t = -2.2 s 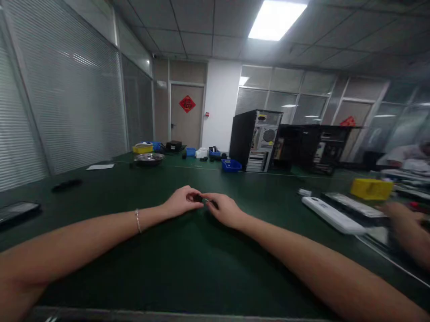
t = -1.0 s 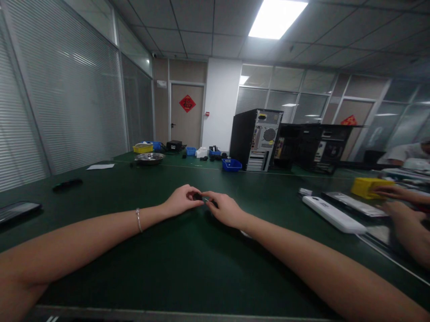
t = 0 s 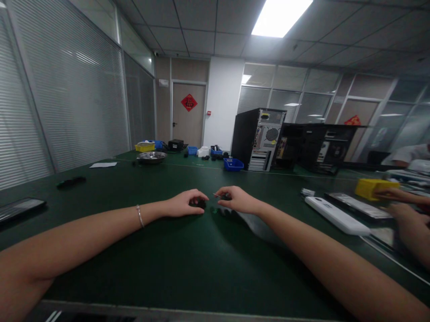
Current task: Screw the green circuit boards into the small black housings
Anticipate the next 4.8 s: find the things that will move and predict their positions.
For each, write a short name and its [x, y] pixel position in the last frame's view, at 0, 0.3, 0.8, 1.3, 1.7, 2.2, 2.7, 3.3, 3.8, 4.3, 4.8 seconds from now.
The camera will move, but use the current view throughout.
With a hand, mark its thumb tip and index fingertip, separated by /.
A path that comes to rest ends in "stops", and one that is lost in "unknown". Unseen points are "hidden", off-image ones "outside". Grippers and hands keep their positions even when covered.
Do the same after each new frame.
small black-handled screwdriver: [225, 197] [220, 204] [221, 204] [220, 205] [219, 202] [223, 198] [223, 195] [220, 196] [220, 196] [218, 196] [213, 196]
small black housing: [199, 203] [200, 198] [200, 196] [198, 197] [199, 191] [195, 188] [194, 188] [197, 188] [204, 196] stops
small green circuit board: [214, 210] [214, 210] [214, 210] [214, 210] [214, 210] [214, 210] [214, 210] [212, 199] [210, 196] [208, 196] hidden
left hand: [203, 213]/[209, 201] [200, 206]/[208, 196] [198, 202]/[206, 192] [197, 204]/[205, 191] [199, 193]/[202, 188] [195, 183]/[197, 183] [195, 186]/[200, 181] [201, 196]/[203, 185] [208, 206]/[210, 192] [208, 209]/[211, 195] [209, 200]/[212, 189]
right hand: [217, 203]/[215, 198] [216, 212]/[214, 208] [215, 214]/[214, 211] [215, 214]/[213, 212] [214, 210]/[211, 207] [216, 204]/[217, 203] [218, 201]/[217, 197] [211, 204]/[211, 198] [209, 200]/[210, 193] stops

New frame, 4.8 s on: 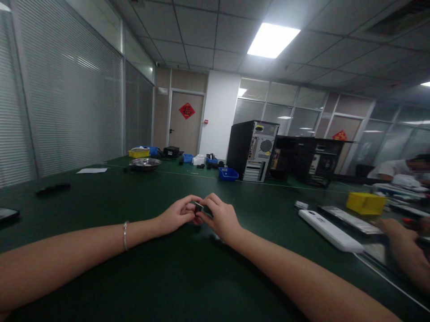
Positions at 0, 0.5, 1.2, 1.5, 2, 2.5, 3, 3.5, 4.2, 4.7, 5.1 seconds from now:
small black-handled screwdriver: [206, 209] [208, 209] [211, 209] [211, 210] [210, 213] [208, 214] [208, 218] [208, 217] stops
small black housing: [197, 208] [181, 184] [190, 198] [195, 205] [193, 206] [192, 207] [192, 210] [191, 210] [190, 203] [193, 209] [191, 204]
left hand: [201, 215]/[205, 203] [184, 184]/[186, 185] [179, 184]/[181, 185] [196, 208]/[200, 204] [195, 209]/[199, 204] [193, 206]/[198, 204] [192, 210]/[197, 208] [191, 210]/[196, 207] [191, 208]/[191, 202] [193, 211]/[194, 204] [193, 207]/[192, 200]
right hand: [199, 214]/[200, 207] [201, 212]/[201, 198] [205, 211]/[205, 205] [204, 211]/[202, 200] [202, 216]/[199, 208] stops

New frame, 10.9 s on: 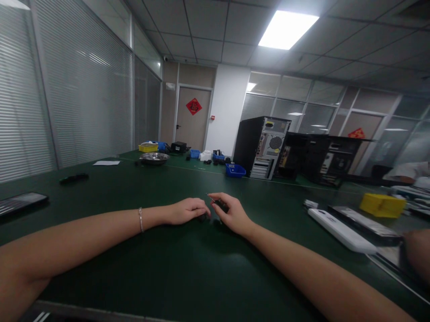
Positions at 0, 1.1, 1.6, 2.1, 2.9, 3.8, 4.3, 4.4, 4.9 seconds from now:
small black housing: hidden [206, 215] [202, 207] [203, 202] [206, 203] [207, 202] [174, 171] [164, 165] [192, 182]
small green circuit board: hidden hidden [210, 215] [210, 209] [210, 203] hidden hidden hidden hidden
left hand: [209, 212]/[211, 219] [213, 229]/[214, 216] [207, 216]/[211, 206] [205, 213]/[210, 199] [208, 213]/[212, 196] [210, 206]/[214, 205] [177, 167]/[179, 167] [167, 162]/[169, 162] [195, 183]/[197, 184]
right hand: [212, 206]/[209, 197] [213, 205]/[210, 196] [214, 215]/[213, 211] [213, 211]/[213, 207] [209, 207]/[210, 203] [207, 209]/[209, 205] [209, 208]/[208, 199] [210, 208]/[208, 200] [212, 203]/[211, 197]

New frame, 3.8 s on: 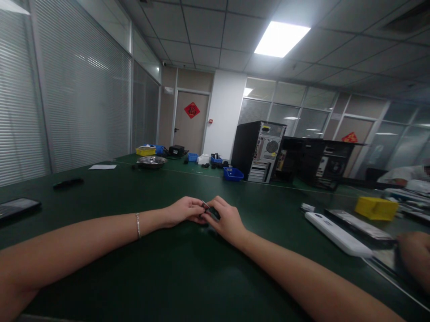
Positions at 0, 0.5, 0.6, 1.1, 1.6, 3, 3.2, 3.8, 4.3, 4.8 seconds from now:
small black housing: [204, 207] [171, 175] [161, 169] [190, 186] [202, 203] [202, 208] [202, 206] stops
left hand: [208, 212]/[211, 210] [174, 172]/[176, 172] [165, 166]/[166, 166] [192, 188]/[195, 188] [203, 206]/[207, 204] [203, 210]/[207, 210] [203, 207]/[205, 203] [204, 205]/[206, 200] [202, 206]/[208, 198] [200, 206]/[207, 201]

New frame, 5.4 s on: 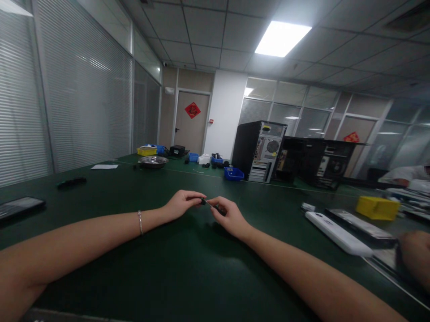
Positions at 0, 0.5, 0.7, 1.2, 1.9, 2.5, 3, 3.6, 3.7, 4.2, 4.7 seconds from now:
small black housing: [203, 201] [201, 216] [200, 223] [200, 219] [204, 210] [204, 209] hidden hidden hidden [204, 203] [203, 201]
small green circuit board: hidden hidden [206, 225] [207, 223] [210, 207] [208, 208] hidden hidden hidden hidden hidden
left hand: [202, 202]/[207, 199] [206, 221]/[209, 227] [207, 216]/[211, 220] [204, 232]/[204, 218] [204, 223]/[207, 206] [207, 224]/[208, 207] [209, 212]/[213, 210] [166, 166]/[168, 166] [166, 169]/[168, 168] [205, 205]/[207, 205] [202, 202]/[208, 200]
right hand: [210, 209]/[208, 205] [211, 208]/[209, 202] [210, 208]/[209, 203] [211, 219]/[211, 214] [210, 209]/[211, 204] [206, 212]/[208, 207] [206, 214]/[207, 208] [208, 214]/[207, 203] [209, 212]/[208, 202] stops

